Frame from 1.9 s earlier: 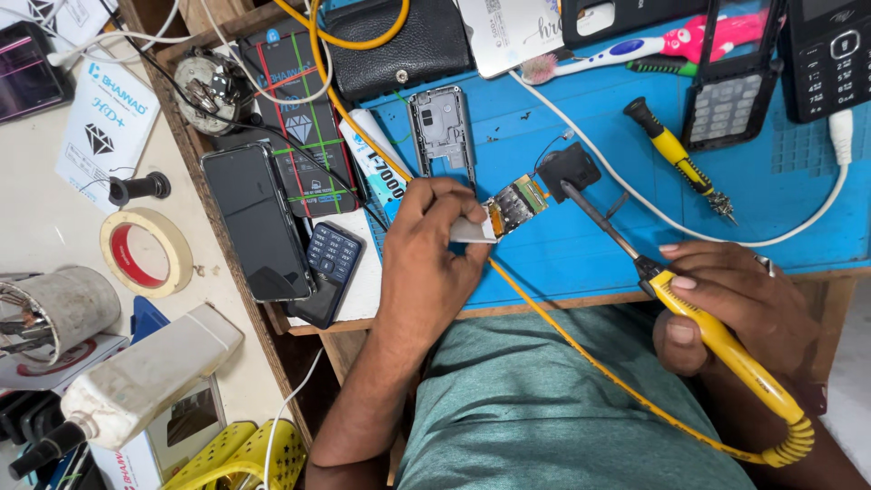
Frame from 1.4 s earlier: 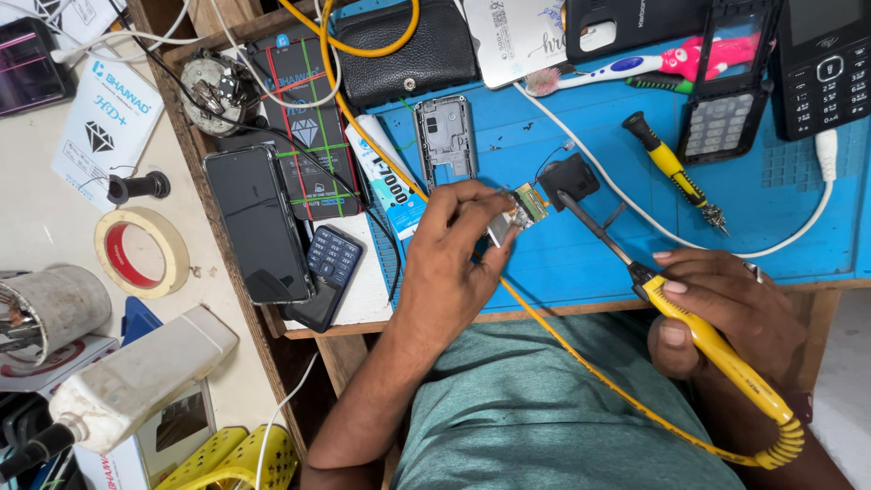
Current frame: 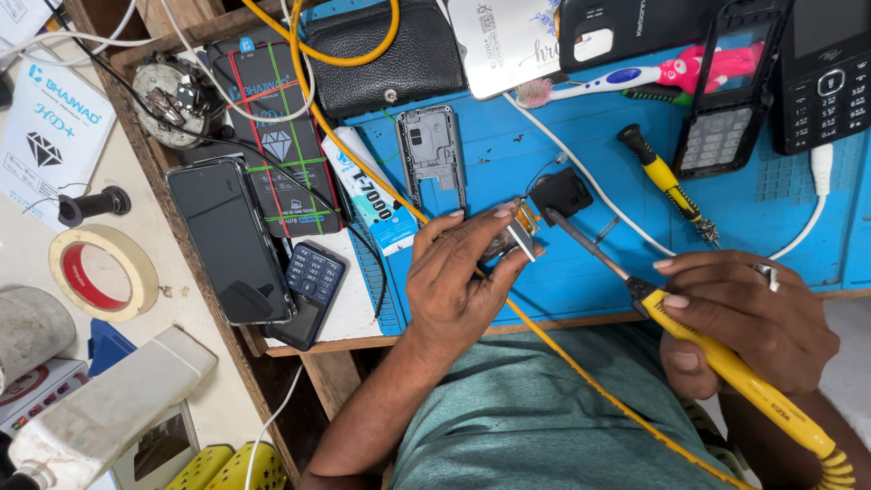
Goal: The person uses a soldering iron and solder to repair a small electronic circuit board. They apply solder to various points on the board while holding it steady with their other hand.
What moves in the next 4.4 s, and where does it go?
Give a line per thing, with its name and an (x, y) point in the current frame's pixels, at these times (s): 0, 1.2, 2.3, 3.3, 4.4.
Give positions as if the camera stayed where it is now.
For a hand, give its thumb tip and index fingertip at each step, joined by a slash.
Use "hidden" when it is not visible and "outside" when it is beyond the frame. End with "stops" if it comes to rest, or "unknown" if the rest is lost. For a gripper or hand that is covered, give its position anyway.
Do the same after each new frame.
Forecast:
yellow soldering iron: (698, 343) (678, 326) (672, 326) (676, 327) (667, 323)
right hand: (674, 315)/(675, 301) (643, 303)/(653, 290) (635, 306)/(642, 292) (639, 300)/(645, 292) (633, 315)/(639, 285)

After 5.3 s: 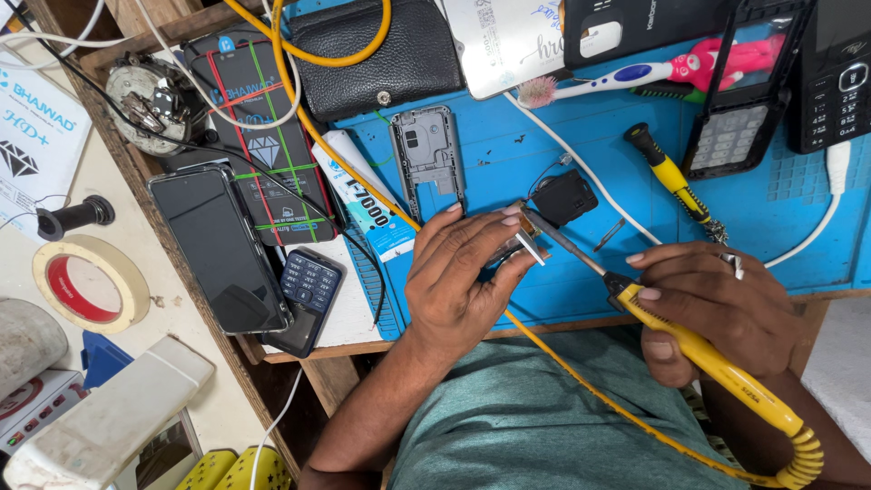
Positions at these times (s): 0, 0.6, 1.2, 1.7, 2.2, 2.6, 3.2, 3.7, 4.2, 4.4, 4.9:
yellow soldering iron: (678, 335) (673, 335) (674, 334) (683, 333) (692, 336) (689, 334) (705, 337) (697, 334) (687, 338) (674, 338) (685, 346)
right hand: (643, 325)/(649, 297) (640, 319)/(646, 294) (643, 319)/(648, 296) (651, 317)/(658, 295) (657, 316)/(667, 296) (656, 312)/(661, 297) (679, 319)/(676, 293) (676, 321)/(670, 292) (679, 331)/(674, 295) (670, 342)/(670, 298) (680, 344)/(681, 305)

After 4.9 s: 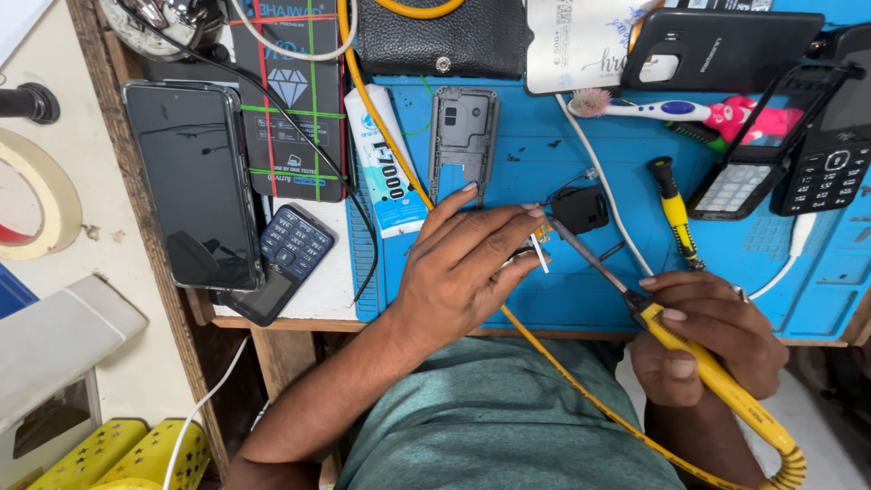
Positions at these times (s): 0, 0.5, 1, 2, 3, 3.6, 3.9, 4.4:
yellow soldering iron: (687, 354) (677, 346) (669, 347) (672, 350) (681, 353) (688, 355) (686, 355) (693, 352)
right hand: (690, 351)/(682, 317) (671, 339)/(667, 307) (665, 344)/(662, 310) (670, 344)/(664, 314) (676, 342)/(666, 314) (674, 335)/(666, 316) (673, 335)/(666, 318) (689, 338)/(678, 308)

